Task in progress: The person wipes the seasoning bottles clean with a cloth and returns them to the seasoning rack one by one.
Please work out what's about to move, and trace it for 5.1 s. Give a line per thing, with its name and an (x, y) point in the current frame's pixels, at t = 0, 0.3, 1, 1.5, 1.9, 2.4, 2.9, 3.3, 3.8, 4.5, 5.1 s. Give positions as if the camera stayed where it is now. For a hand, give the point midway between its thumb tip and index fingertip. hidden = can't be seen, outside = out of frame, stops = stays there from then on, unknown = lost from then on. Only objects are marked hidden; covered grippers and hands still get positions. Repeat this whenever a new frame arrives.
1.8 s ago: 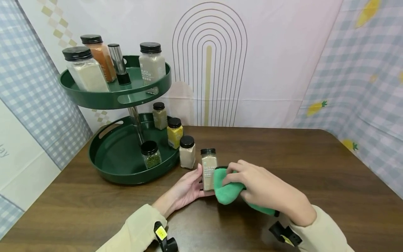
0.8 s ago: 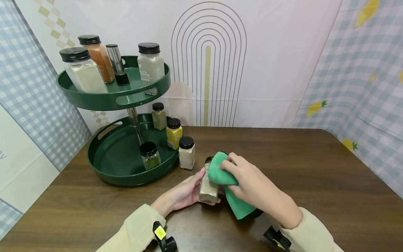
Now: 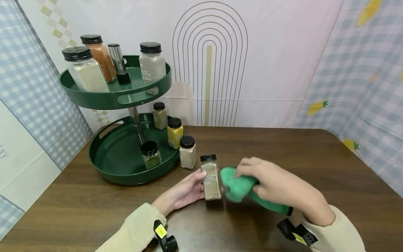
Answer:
labelled glass jar of beige seasoning: (211, 178) (214, 180) (211, 174) (207, 176) (211, 184) (212, 187) (209, 178) (211, 178) (212, 186) (211, 174) (209, 173)
green cleaning cloth: (243, 187) (234, 176) (242, 186) (236, 175) (225, 176) (220, 176) (241, 184) (246, 172) (226, 178) (244, 174) (237, 186)
left hand: (213, 170) (216, 172) (211, 168) (211, 174) (217, 180) (217, 179) (214, 173) (214, 174) (214, 173) (211, 170) (210, 171)
right hand: (244, 180) (235, 168) (241, 179) (234, 167) (226, 166) (224, 170) (243, 178) (249, 168) (228, 174) (243, 168) (235, 179)

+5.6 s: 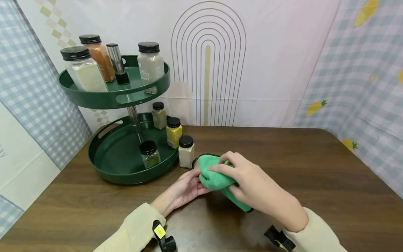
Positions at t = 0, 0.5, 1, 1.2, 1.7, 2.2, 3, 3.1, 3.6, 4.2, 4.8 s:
labelled glass jar of beige seasoning: (199, 169) (201, 170) (206, 172) (206, 171) (198, 173) (202, 171) (199, 170) (201, 171) (208, 173) stops
green cleaning cloth: (219, 178) (221, 179) (237, 181) (238, 166) (217, 174) (223, 172) (219, 182) (222, 182) (238, 161) (232, 171) (234, 160)
right hand: (223, 174) (227, 176) (241, 177) (243, 165) (223, 175) (232, 169) (227, 182) (229, 180) (245, 163) (234, 168) (238, 163)

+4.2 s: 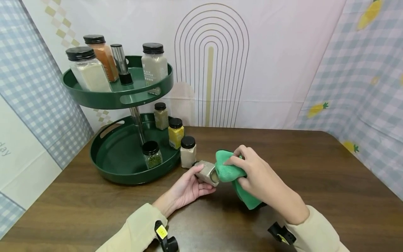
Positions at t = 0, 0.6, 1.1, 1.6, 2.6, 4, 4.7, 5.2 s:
green cleaning cloth: (234, 172) (236, 162) (220, 183) (226, 190) (222, 173) (217, 178) (225, 189) (248, 193)
right hand: (237, 169) (240, 165) (228, 183) (234, 189) (229, 176) (226, 182) (234, 188) (240, 191)

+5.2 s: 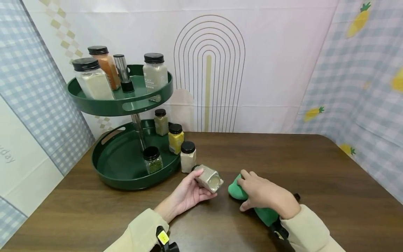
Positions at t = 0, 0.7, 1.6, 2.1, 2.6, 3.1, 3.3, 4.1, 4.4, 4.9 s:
labelled glass jar of beige seasoning: (208, 178) (168, 165) (122, 158) (139, 161) (150, 162) (153, 160) (157, 159) stops
green cleaning cloth: (247, 195) (264, 200) (264, 200) (264, 200) (264, 200) (264, 200) (264, 200) (253, 199) (251, 193) (247, 185)
glass jar of off-white seasoning: (188, 157) (188, 157) (188, 157) (188, 157) (188, 157) (188, 157) (188, 157) (189, 158) (192, 156) (198, 163)
left hand: (208, 172) (173, 151) (127, 148) (144, 156) (154, 158) (155, 156) (158, 153) (188, 150) (194, 150) (201, 161)
right hand: (239, 194) (180, 193) (159, 185) (159, 186) (168, 180) (174, 176) (179, 178) (243, 194) (248, 190) (245, 179)

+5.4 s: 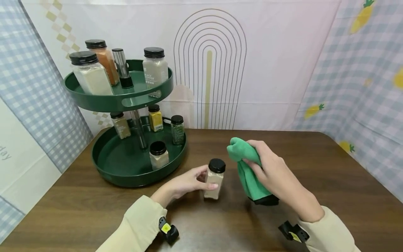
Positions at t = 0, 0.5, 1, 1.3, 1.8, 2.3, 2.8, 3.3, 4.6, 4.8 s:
green cleaning cloth: (249, 171) (235, 171) (243, 168) (247, 169) (232, 174) (232, 181) (236, 183) (239, 175) (247, 158) (229, 171)
glass jar of off-white seasoning: (214, 179) (222, 189) (225, 186) (223, 185) (221, 191) (216, 191) (218, 189) (218, 187) (222, 185) (219, 191)
left hand: (218, 180) (228, 186) stops
right hand: (246, 152) (237, 169) (244, 164) (249, 165) (235, 171) (243, 185) (250, 186) (251, 177) (252, 162) (240, 172)

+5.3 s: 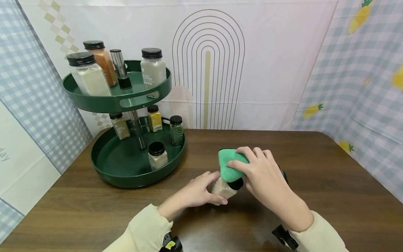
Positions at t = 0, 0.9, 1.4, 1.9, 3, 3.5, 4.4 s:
green cleaning cloth: (233, 165) (225, 172) (230, 181) (235, 179) (227, 169) (240, 165) (249, 175)
glass jar of off-white seasoning: (225, 188) (219, 192) (216, 190) (216, 188) (221, 190) (225, 187) (220, 185)
right hand: (240, 167) (234, 174) (244, 184) (250, 183) (236, 172) (249, 168) (257, 172)

